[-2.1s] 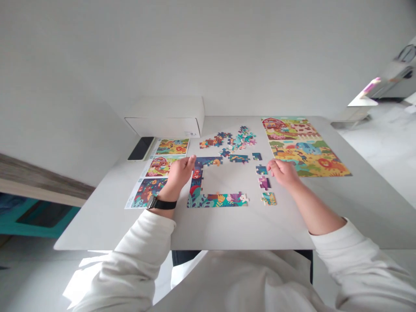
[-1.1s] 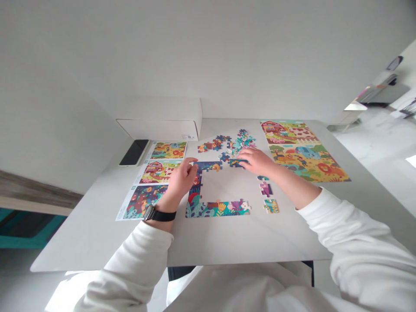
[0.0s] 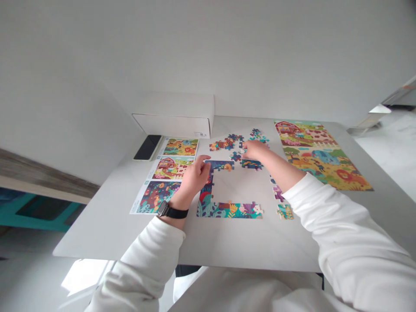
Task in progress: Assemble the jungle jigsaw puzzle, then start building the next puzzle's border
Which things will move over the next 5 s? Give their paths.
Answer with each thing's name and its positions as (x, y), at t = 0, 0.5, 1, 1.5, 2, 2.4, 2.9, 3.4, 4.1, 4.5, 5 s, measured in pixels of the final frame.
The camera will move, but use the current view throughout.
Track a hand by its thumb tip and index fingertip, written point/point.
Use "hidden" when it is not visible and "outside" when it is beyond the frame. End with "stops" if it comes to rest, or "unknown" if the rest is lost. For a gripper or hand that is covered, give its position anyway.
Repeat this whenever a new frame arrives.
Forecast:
teal and yellow leaf puzzle piece: hidden (243, 146) (252, 145) (260, 183) (262, 192) (261, 193) (264, 206) (263, 207) (263, 209) (271, 208) (272, 208)
left hand: (208, 164)/(210, 160) (209, 165)/(211, 159) (212, 166)/(214, 163) (267, 184)/(257, 192) (262, 193)/(251, 201) (256, 191)/(251, 195) (255, 201)/(256, 198) (254, 204)/(258, 201) (256, 208)/(258, 204) (260, 213)/(260, 204) (260, 213)/(260, 204)
right hand: (243, 157)/(243, 151) (243, 157)/(243, 151) (257, 146)/(253, 145) (272, 191)/(261, 185) (269, 196)/(262, 186) (268, 197)/(261, 191) (271, 211)/(266, 207) (270, 213)/(265, 209) (270, 214)/(264, 210) (289, 217)/(282, 206) (287, 215)/(279, 207)

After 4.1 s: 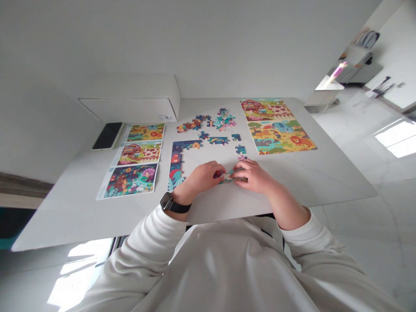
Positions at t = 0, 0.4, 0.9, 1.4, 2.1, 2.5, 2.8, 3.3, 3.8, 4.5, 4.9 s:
left hand: (223, 177)/(225, 174) (226, 181)/(226, 174) (226, 181)/(227, 174) (226, 181)/(226, 174) (231, 184)/(238, 178) (232, 188)/(238, 182) (233, 188)/(239, 182) (233, 186)/(238, 181) (243, 177)/(245, 168) stops
right hand: (235, 181)/(230, 178) (250, 179)/(244, 172) (249, 179)/(242, 173) (247, 180)/(240, 178) (252, 162)/(242, 160) (245, 163)/(238, 162) (247, 157)/(240, 154) (248, 154)/(238, 152) (242, 152)/(235, 150) (243, 147)/(236, 145) (238, 139)/(231, 137)

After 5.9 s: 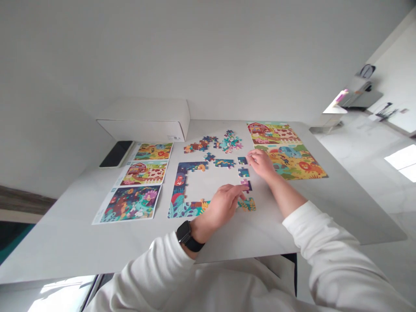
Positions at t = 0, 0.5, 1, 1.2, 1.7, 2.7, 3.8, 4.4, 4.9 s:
dark teal patterned puzzle piece: hidden hidden (237, 143) (237, 143) (237, 140) (235, 144) (228, 150) (234, 144) (236, 141)
left hand: (239, 194)/(250, 191) (245, 195)/(240, 209) (250, 205)/(241, 215) (249, 204)/(240, 214) (249, 206)/(241, 216) (250, 210)/(243, 218) (236, 184)/(240, 183) (205, 141)/(203, 131) (204, 138)/(206, 131)
right hand: (247, 155)/(248, 163) (253, 132)/(251, 128) (235, 148)/(237, 143) (233, 148)/(236, 142) (236, 144)/(234, 139) (233, 148)/(229, 144) (225, 154)/(222, 150) (230, 147)/(229, 145) (234, 142)/(233, 140)

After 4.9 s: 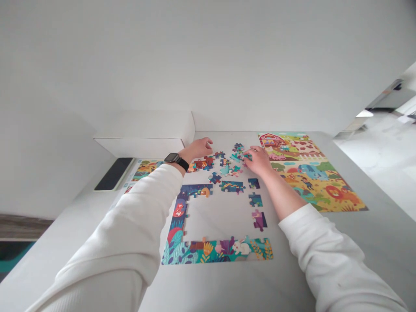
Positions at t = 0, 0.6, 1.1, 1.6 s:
left hand: (210, 153)/(212, 145) (212, 154)/(214, 150) (240, 151)/(243, 142) (232, 151)/(224, 152)

